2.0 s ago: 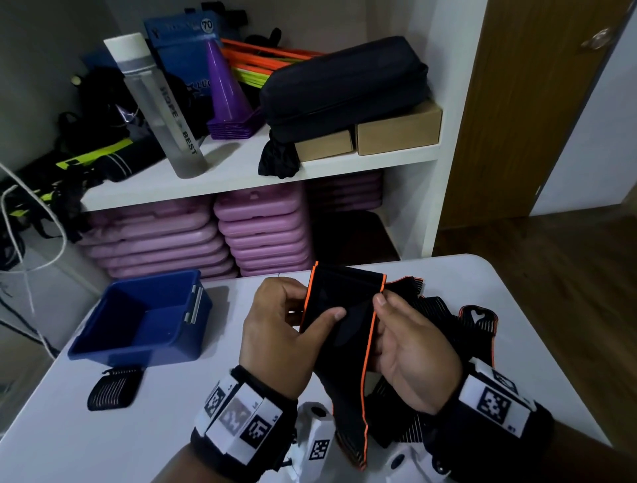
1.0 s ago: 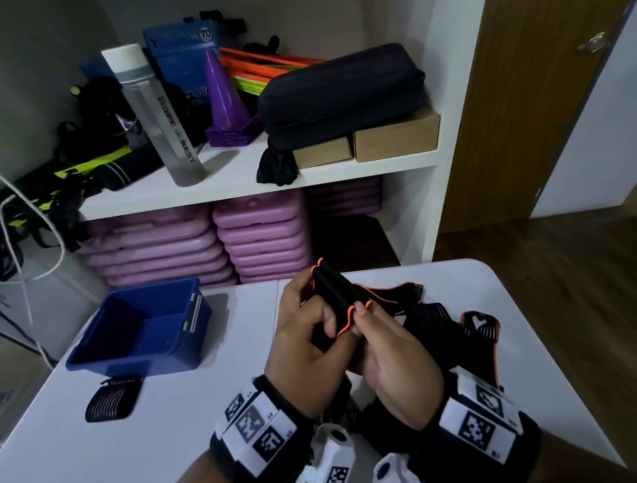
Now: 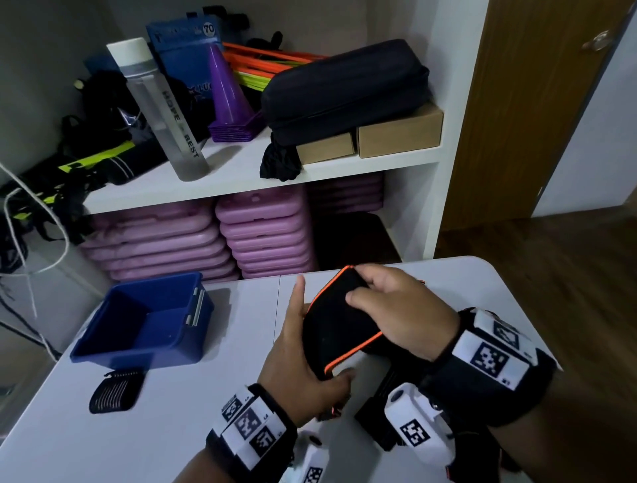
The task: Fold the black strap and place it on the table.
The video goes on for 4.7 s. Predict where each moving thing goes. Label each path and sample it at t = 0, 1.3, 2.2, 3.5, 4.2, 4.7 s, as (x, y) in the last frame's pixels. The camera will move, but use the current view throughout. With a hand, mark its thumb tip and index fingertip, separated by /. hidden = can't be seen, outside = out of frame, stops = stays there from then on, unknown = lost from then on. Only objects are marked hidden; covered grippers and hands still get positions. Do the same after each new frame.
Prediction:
black strap with orange edges: (336, 327) (297, 383) (288, 370) (294, 375) (300, 384) (301, 393)
left hand: (351, 376)/(302, 279) (255, 341)/(292, 316) (318, 467)/(313, 439) (306, 441)/(309, 424) (307, 433)/(307, 422) (308, 452)/(311, 425)
right hand: (348, 293)/(337, 292) (327, 428)/(338, 413) (335, 434)/(324, 428) (324, 438)/(322, 426) (319, 437)/(326, 421) (324, 446)/(322, 427)

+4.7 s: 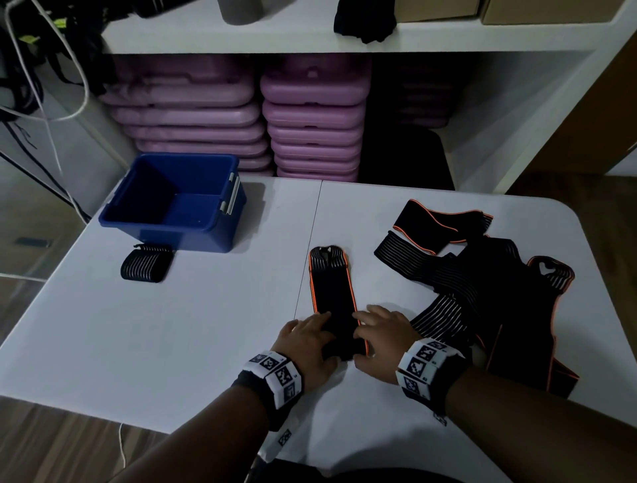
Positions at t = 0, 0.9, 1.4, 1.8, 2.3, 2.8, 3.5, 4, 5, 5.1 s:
black strap with orange edges: (335, 303) (333, 309) (335, 313) (336, 319) (335, 317) (331, 327) (333, 326) (335, 321) (255, 308) (228, 304)
left hand: (337, 356)/(340, 333) (334, 341)/(331, 336) (336, 358)/(333, 329) (331, 326)/(323, 315) (332, 307)/(315, 271) (339, 312)/(333, 300) (342, 314)/(338, 303) (343, 287)/(339, 269) (251, 334)/(249, 309) (222, 329)/(226, 303)
right hand: (354, 355)/(351, 337) (348, 330)/(352, 322) (353, 353)/(347, 325) (348, 325)/(351, 311) (347, 343)/(346, 316) (348, 341)/(346, 319) (348, 341)/(347, 321) (347, 340)/(349, 320) (268, 333)/(268, 307) (241, 329)/(242, 303)

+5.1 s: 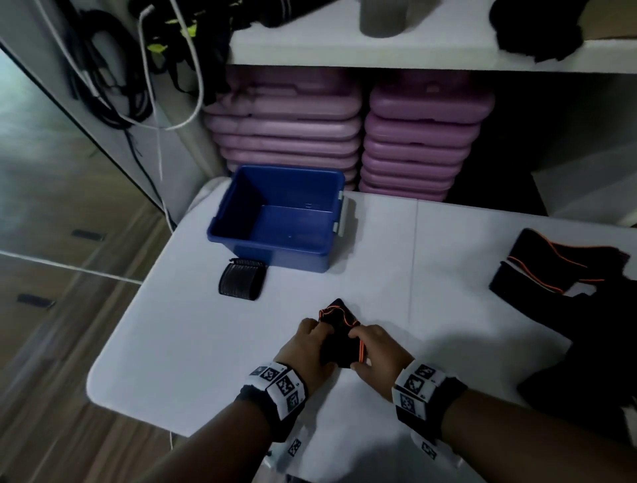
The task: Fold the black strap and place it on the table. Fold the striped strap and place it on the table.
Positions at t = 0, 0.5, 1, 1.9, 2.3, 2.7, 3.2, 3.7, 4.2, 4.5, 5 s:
black strap with orange edges: (341, 335) (281, 293) (278, 293) (270, 289) stops
black strap with white stripes: (572, 373) (572, 373) (572, 373) (549, 370) (554, 371) (569, 384) (552, 374) (547, 374) (538, 371) (621, 345) outside
left hand: (334, 361)/(334, 331) (261, 313)/(271, 289) (267, 312)/(273, 286) (543, 399)/(527, 372) (565, 411)/(552, 401) (614, 380)/(620, 384) (588, 388)/(627, 353) (552, 372)/(575, 320) (537, 337)/(583, 332) outside outside
right hand: (352, 362)/(349, 332) (286, 314)/(287, 285) (292, 317)/(297, 288) (592, 423)/(573, 396) (593, 444)/(565, 410) (613, 418)/(622, 408) outside/(604, 373) (599, 349)/(581, 332) outside outside outside

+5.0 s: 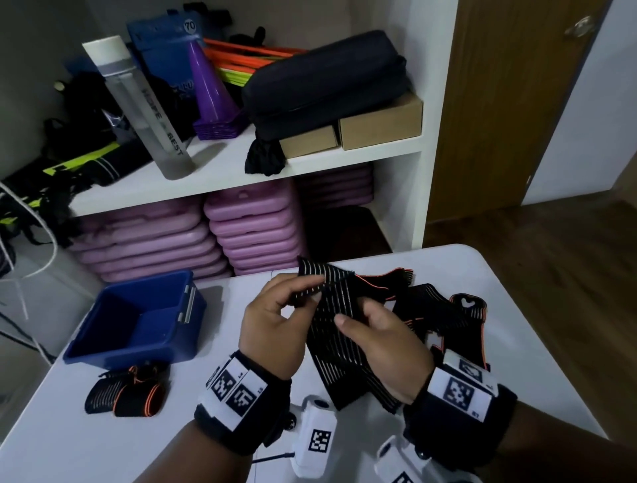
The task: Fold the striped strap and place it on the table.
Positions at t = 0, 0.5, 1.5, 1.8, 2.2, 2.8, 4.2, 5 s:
black strap with white stripes: (336, 329) (272, 297) (227, 304) (198, 382) (123, 440) (95, 402) (0, 446) (81, 400)
left hand: (318, 295)/(327, 278) (264, 243)/(256, 223) (199, 396)/(196, 385) (165, 380)/(164, 365) (173, 418)/(175, 396) (131, 367)/(121, 360) (53, 360)/(101, 362) (139, 378)/(131, 295)
right hand: (332, 314)/(326, 306) (289, 246)/(275, 252) (304, 213)/(306, 218) (297, 343)/(314, 357) (186, 414)/(210, 343) (168, 374)/(168, 351) (133, 364)/(130, 360) (173, 306)/(175, 321)

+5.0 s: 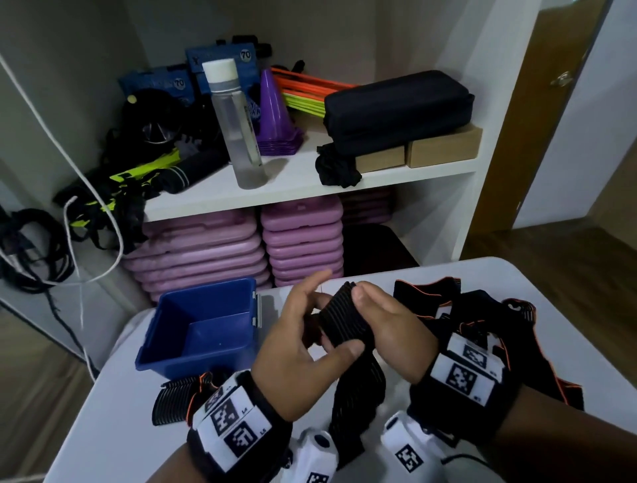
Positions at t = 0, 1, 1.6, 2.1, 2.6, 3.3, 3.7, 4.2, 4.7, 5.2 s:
black strap with white stripes: (353, 354) (424, 321) (432, 323) (376, 339) (343, 334) (342, 384) (348, 391) (348, 393) (340, 384) (340, 386)
left hand: (358, 345)/(336, 273) (479, 341)/(420, 277) (451, 337)/(407, 297) (364, 390)/(366, 383) (307, 298)/(312, 285) (320, 379)/(317, 360) (324, 373)/(315, 361) (311, 362)/(298, 349) (321, 342)/(313, 320) (311, 354)/(294, 336)
right hand: (352, 288)/(336, 306) (422, 311)/(414, 307) (430, 280)/(421, 278) (383, 250)/(373, 246) (363, 355)/(351, 349) outside/(381, 481) (396, 479)/(376, 469) (349, 348)/(354, 333) (323, 340)/(323, 332) (335, 352)/(337, 332)

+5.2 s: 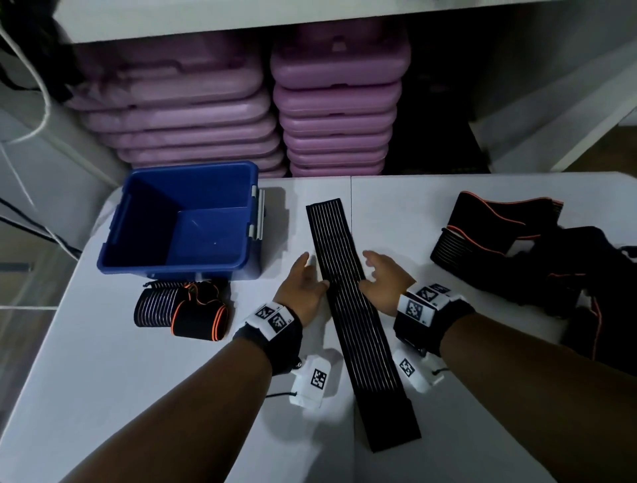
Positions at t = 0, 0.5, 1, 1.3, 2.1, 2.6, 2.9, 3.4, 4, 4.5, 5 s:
black strap with white stripes: (356, 321) (362, 327) (365, 332) (362, 320) (349, 299) (348, 290) (350, 288) (349, 284) (355, 288) (353, 302) (357, 310)
left hand: (325, 279)/(306, 251) (385, 415)/(383, 378) (403, 474)/(391, 431) (395, 431)/(383, 411) (378, 401)/(370, 365) (367, 372)/(362, 366) (353, 343)/(353, 324) (366, 355)/(356, 325) (356, 365)/(367, 338) (376, 385)/(370, 350) (364, 396)/(372, 353)
right hand: (358, 281)/(363, 252) (405, 379)/(385, 360) (423, 445)/(392, 395) (407, 413)/(395, 401) (388, 375)/(382, 352) (385, 367)/(389, 361) (385, 343)/(387, 337) (387, 346)/(384, 326) (383, 361)/(379, 309) (398, 375)/(377, 317) (396, 384)/(382, 338)

